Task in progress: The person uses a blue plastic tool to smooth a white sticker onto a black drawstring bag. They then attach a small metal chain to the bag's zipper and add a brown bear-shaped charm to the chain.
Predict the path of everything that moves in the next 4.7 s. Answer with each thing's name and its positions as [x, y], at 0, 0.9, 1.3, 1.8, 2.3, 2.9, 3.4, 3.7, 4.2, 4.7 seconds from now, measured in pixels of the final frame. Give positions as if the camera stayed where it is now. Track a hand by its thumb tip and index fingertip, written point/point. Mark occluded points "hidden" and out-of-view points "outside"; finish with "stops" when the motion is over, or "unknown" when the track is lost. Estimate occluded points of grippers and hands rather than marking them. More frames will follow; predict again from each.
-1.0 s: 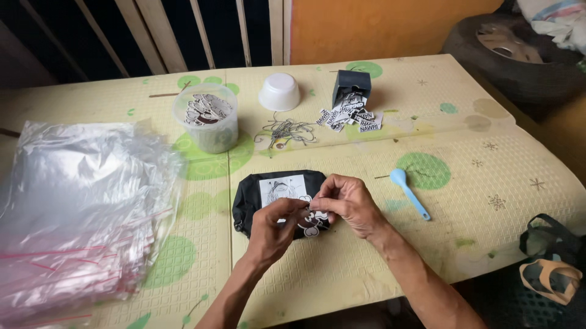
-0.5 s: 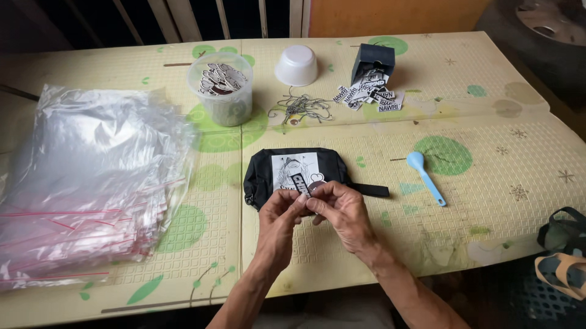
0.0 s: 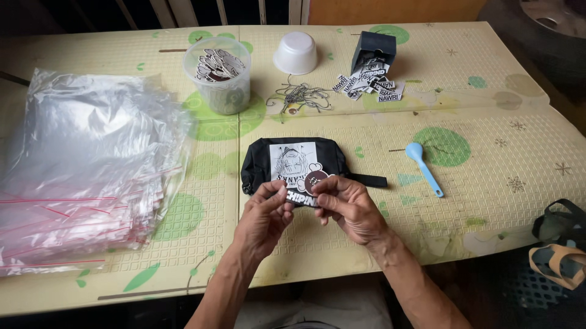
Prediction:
black pouch with white label: [293, 167] [293, 167] [293, 167] [294, 171] [293, 178] [293, 178] [303, 180] [333, 183] [349, 183] [338, 193]
black and white CHIPIND sticker: [301, 198] [306, 194] [292, 172] [286, 175] [286, 175] [286, 175] [286, 175] [286, 175] [286, 175] [330, 192]
brown skull and crossbones tag: [316, 181] [311, 184] [313, 188] [317, 193] [317, 193] [317, 193] [317, 193] [317, 193] [317, 193] [367, 209]
clear zip bag with red seal: hidden hidden hidden hidden hidden [80, 171] [87, 174] [170, 185] [229, 185] [233, 180]
left hand: [285, 187]/[283, 185] [304, 201]/[294, 193] [279, 163]/[269, 156] [263, 167]/[259, 158] [261, 174]/[254, 165] [53, 187]/[66, 189] [94, 156]/[84, 162] [185, 159]/[184, 168] [265, 184]/[258, 184] [256, 179]/[259, 173]
right hand: [318, 197]/[314, 189] [308, 177]/[309, 169] [306, 167]/[306, 164] [338, 159]/[339, 151] [337, 170]/[333, 159] [343, 172]/[339, 164] [352, 176]/[352, 167] [385, 180]/[381, 171] [391, 180]/[400, 164] [378, 180]/[382, 162]

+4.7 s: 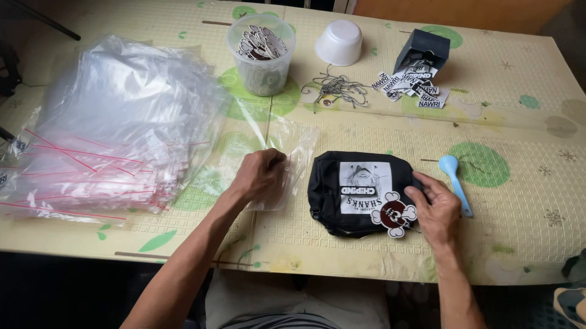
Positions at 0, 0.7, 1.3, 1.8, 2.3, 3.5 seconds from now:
black pouch with white label: [364, 194] [346, 181] [335, 177] [311, 177] [309, 179] [282, 163]
black and white CHIPIND sticker: [358, 191] [342, 178] [327, 172] [301, 173] [303, 178] [277, 161]
brown skull and crossbones tag: [394, 215] [370, 204] [354, 200] [325, 200] [325, 205] [301, 189]
clear zip bag with red seal: [259, 162] [258, 160] [249, 159] [246, 165] [252, 163] [249, 159]
left hand: [282, 165]/[286, 160] [279, 168]/[287, 161] [270, 161]/[279, 154] [283, 172]/[280, 167] [291, 192]/[288, 187] [288, 185]/[286, 183]
right hand: [408, 187]/[415, 170] [395, 173]/[402, 160] [384, 174]/[387, 161] [355, 178]/[359, 165] [335, 195]/[349, 173] [309, 174]/[325, 174]

